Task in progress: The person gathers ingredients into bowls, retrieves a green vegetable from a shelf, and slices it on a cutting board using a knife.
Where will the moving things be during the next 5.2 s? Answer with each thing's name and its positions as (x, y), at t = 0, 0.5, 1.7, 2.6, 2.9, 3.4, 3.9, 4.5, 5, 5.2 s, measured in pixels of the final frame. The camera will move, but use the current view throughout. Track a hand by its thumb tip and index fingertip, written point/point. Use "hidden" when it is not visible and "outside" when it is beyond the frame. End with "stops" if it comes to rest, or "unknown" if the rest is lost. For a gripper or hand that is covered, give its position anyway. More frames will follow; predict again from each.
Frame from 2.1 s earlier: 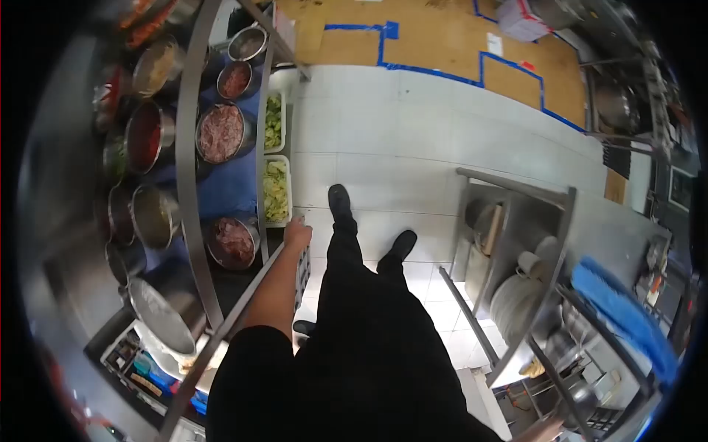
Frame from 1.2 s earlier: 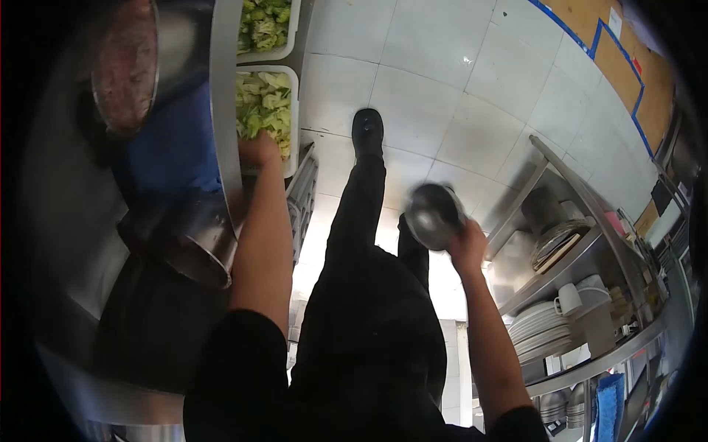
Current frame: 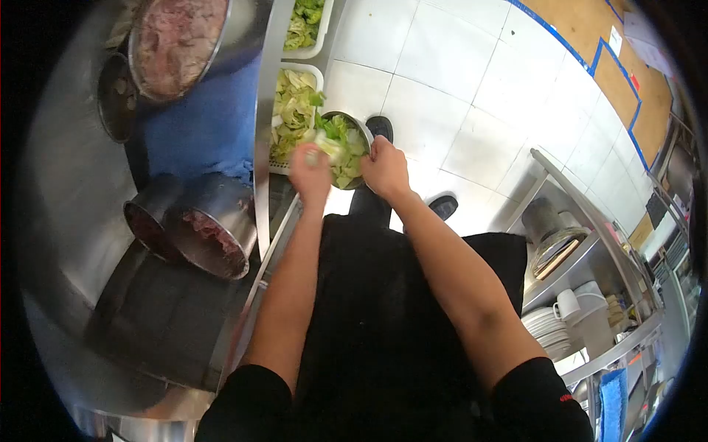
small steel bowl for vegetables: (343, 150) (345, 177) (636, 366) hidden hidden outside outside (560, 430) (597, 413) (597, 413)
handful of cabbage leaves: (335, 149) (339, 173) (629, 336) hidden hidden outside (510, 440) hidden hidden hidden
handful of carrot strips: hidden hidden hidden hidden hidden outside outside (560, 432) (598, 414) (598, 414)
left hand: (323, 152)/(315, 146) (329, 149)/(285, 133) unknown
right hand: (366, 157)/(373, 156) (381, 171)/(391, 172) (628, 357)/(633, 344) unknown

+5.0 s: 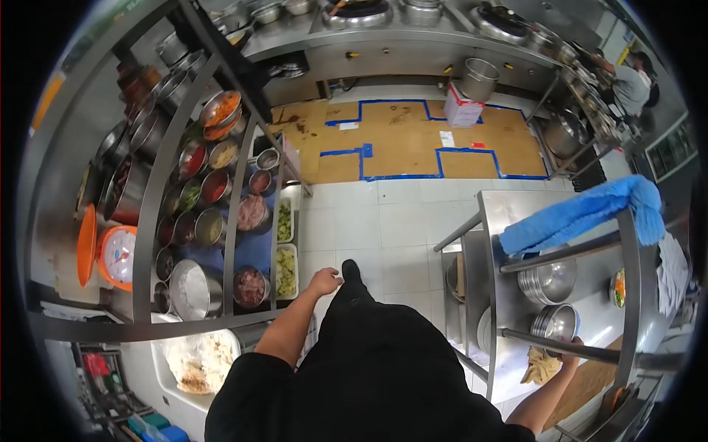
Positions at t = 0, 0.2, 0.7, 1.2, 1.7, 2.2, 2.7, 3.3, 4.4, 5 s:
small steel bowl for meat and fish cake: (560, 325) (562, 327) (495, 294) (423, 258) (303, 164) (288, 161) (289, 163) (296, 163) (301, 168) (301, 170)
handful of raw shrimp: hidden hidden hidden hidden (267, 160) (291, 156) (292, 159) (297, 160) (302, 166) (304, 167)
left hand: (342, 280)/(336, 273) (320, 271)/(316, 265) (276, 171)/(275, 168) (273, 164)/(271, 164) (265, 156)/(263, 159) (282, 154)/(277, 155) (279, 154)/(274, 154) (271, 156)/(267, 156) (236, 169)/(231, 165) (235, 170)/(228, 171)
right hand: (564, 337)/(568, 343) (575, 338)/(575, 347) (551, 327)/(562, 331) (444, 272)/(453, 273) (314, 158)/(318, 159) (297, 156)/(302, 155) (299, 159)/(305, 157) (306, 160)/(310, 158) (312, 165)/(316, 163) (312, 166)/(316, 165)

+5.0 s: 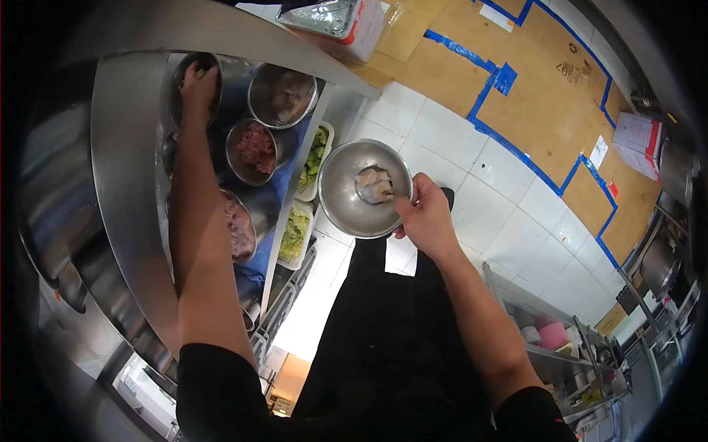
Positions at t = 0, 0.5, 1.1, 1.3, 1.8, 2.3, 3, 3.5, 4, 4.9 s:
small steel bowl for meat and fish cake: (365, 189) (353, 182) (329, 175) (314, 175) (329, 165) (333, 170) (314, 199) (297, 195) (303, 217) (325, 229)
handful of raw shrimp: (374, 185) (361, 178) (340, 171) (326, 170) hidden hidden hidden hidden hidden hidden
handful of shredded chicken: hidden hidden (199, 98) (204, 135) (332, 168) (334, 172) (315, 202) (294, 198) (301, 220) (324, 231)
white fish cake strips, small bunch: hidden hidden hidden hidden (185, 165) (185, 165) (177, 166) (300, 199) (305, 218) (326, 230)
left hand: (210, 72)/(201, 67) (215, 67)/(213, 61) (177, 96)/(174, 90) (214, 133)/(201, 117) (278, 163)/(284, 150) (174, 118)/(175, 112) (176, 168)/(166, 168) (192, 154)/(187, 158) (188, 197)/(185, 192) (181, 158)/(177, 156)
right hand: (397, 197)/(411, 203) (386, 192)/(400, 196) (364, 185)/(379, 189) (348, 183)/(362, 186) (364, 176)/(379, 179) (368, 184)/(383, 187) (347, 209)/(358, 211) (330, 207)/(341, 210) (337, 227)/(350, 233) (355, 239)/(368, 244)

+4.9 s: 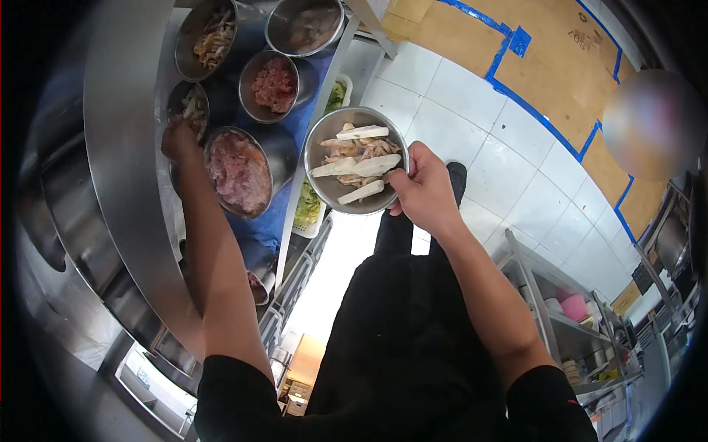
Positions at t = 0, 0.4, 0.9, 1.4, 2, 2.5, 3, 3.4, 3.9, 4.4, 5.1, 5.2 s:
small steel bowl for meat and fish cake: (356, 160) (351, 165) (346, 162) (355, 157) (347, 204) (321, 256) (316, 259) (311, 247) (330, 253) (337, 251) (343, 248) (343, 249)
handful of shredded chicken: (360, 152) (356, 157) (349, 153) (378, 145) (367, 191) (341, 241) (334, 242) (331, 230) (350, 239) (355, 237) (362, 235) (361, 236)
white fish cake strips, small bunch: (356, 166) (353, 170) (346, 167) (376, 162) (369, 202) (344, 249) (338, 250) hidden hidden hidden hidden hidden
white fish cake strips, large bunch: (193, 107) (191, 105) (197, 121) (348, 159) (341, 208) (316, 260) (312, 264) (307, 252) (326, 257) (333, 254) (339, 252) (339, 253)
handful of round white slices: hidden hidden hidden hidden hidden hidden (193, 227) (315, 249) (334, 255) (341, 253) (347, 251) (346, 252)
left hand: (186, 113)/(182, 113) (191, 105)/(183, 106) (192, 140)/(189, 130) (204, 169)/(183, 160) (200, 155)/(197, 152) (197, 158)/(199, 155) (204, 212)/(204, 205) (219, 220)/(214, 203) (189, 159)/(186, 157) (169, 170)/(185, 159) (200, 163)/(198, 158) (202, 161)/(201, 157)
right hand: (392, 171)/(407, 176) (387, 177)/(401, 180) (382, 172)/(394, 175) (392, 169)/(409, 172) (381, 210)/(397, 212) (354, 259)/(364, 261) (346, 259)/(354, 260) (344, 252)/(352, 250) (361, 258)/(366, 256) (367, 256)/(371, 253) (372, 253)/(376, 252) (373, 254)/(376, 252)

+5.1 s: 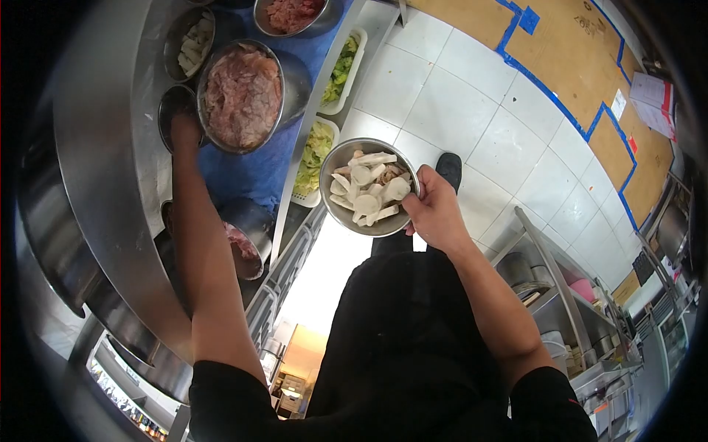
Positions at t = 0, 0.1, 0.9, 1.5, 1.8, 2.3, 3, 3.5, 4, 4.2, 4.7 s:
small steel bowl for vegetables: hidden hidden hidden hidden (564, 417) (564, 417) (564, 417) (564, 417) (563, 418) (558, 416) (549, 422)
small steel bowl for meat and fish cake: (370, 187) (369, 187) (408, 304) outside outside outside (527, 437) (545, 426) stops
handful of cabbage leaves: hidden hidden hidden hidden (563, 418) (563, 418) (563, 418) (563, 418) (561, 418) (557, 416) (546, 422)
handful of carrot strips: hidden hidden hidden hidden (566, 417) (566, 417) (566, 417) (566, 417) (567, 418) (562, 416) (553, 422)
white fish cake strips, large bunch: (364, 192) (364, 193) (408, 384) outside outside outside (528, 433) (545, 422) stops
handful of round white slices: (373, 192) (373, 193) (448, 302) outside outside outside (528, 436) (546, 429) stops
left hand: (193, 112)/(190, 107) (194, 108)/(194, 106) (433, 323)/(449, 287) outside outside outside outside (545, 427)/(546, 422) (556, 418)/(553, 416) (550, 416)/(548, 415) (538, 422)/(535, 421)
right hand: (404, 197)/(408, 195) (405, 197)/(409, 196) (438, 313)/(445, 315) outside outside outside (518, 441)/(522, 437) (533, 438)/(537, 433) outside outside outside

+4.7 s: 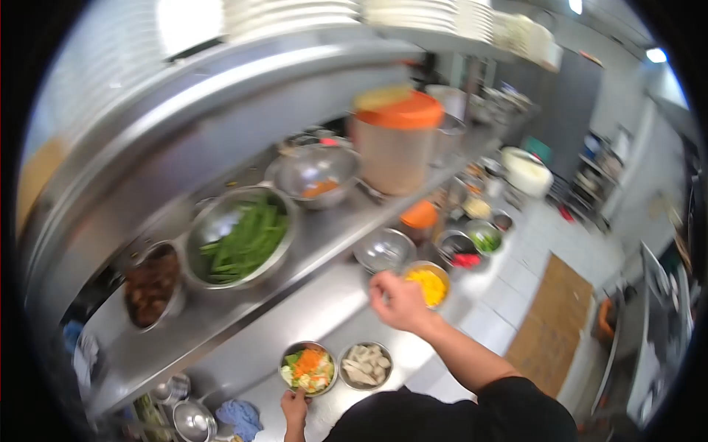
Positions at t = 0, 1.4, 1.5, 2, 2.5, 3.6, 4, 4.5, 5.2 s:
small steel bowl for vegetables: (308, 369) (371, 347) (373, 343) (374, 341) (374, 341) (374, 341) (374, 341) (374, 342) (432, 342)
small steel bowl for meat and fish cake: (365, 366) (538, 224) (528, 211) (513, 191) stops
handful of cabbage leaves: (308, 373) (370, 351) (373, 348) (371, 349) (371, 349) (371, 349) (371, 349) (372, 349) (428, 351)
handful of carrot strips: (310, 360) (371, 338) (374, 335) (374, 333) (374, 333) (374, 333) (374, 333) (373, 332) (435, 331)
white fish cake strips, large bunch: (363, 366) (535, 226) (526, 214) (511, 196) stops
handful of round white slices: (372, 362) (536, 225) (527, 213) (510, 197) stops
large steel bowl of cooked meat: (448, 193) (448, 193) (448, 193) (448, 190) (485, 153) hidden hidden hidden hidden
steel bowl of noodles: (477, 209) (477, 209) (477, 209) (477, 209) (477, 209) (477, 209) (477, 209) (477, 209) (476, 191)
left hand: (304, 390)/(305, 395) (365, 368)/(370, 367) (365, 365)/(370, 363) (387, 372)/(380, 376) (498, 360)/(496, 367) (516, 330)/(513, 335) (481, 334)/(479, 336) (391, 353)/(391, 359) (448, 360)/(440, 365)
right hand: (375, 296)/(379, 284) (543, 234)/(537, 235) (533, 221)/(528, 219) (466, 191)/(465, 199) (491, 140)/(490, 141) (480, 142)/(479, 142) (457, 185)/(455, 193) (498, 203)/(500, 207) (487, 189)/(485, 193)

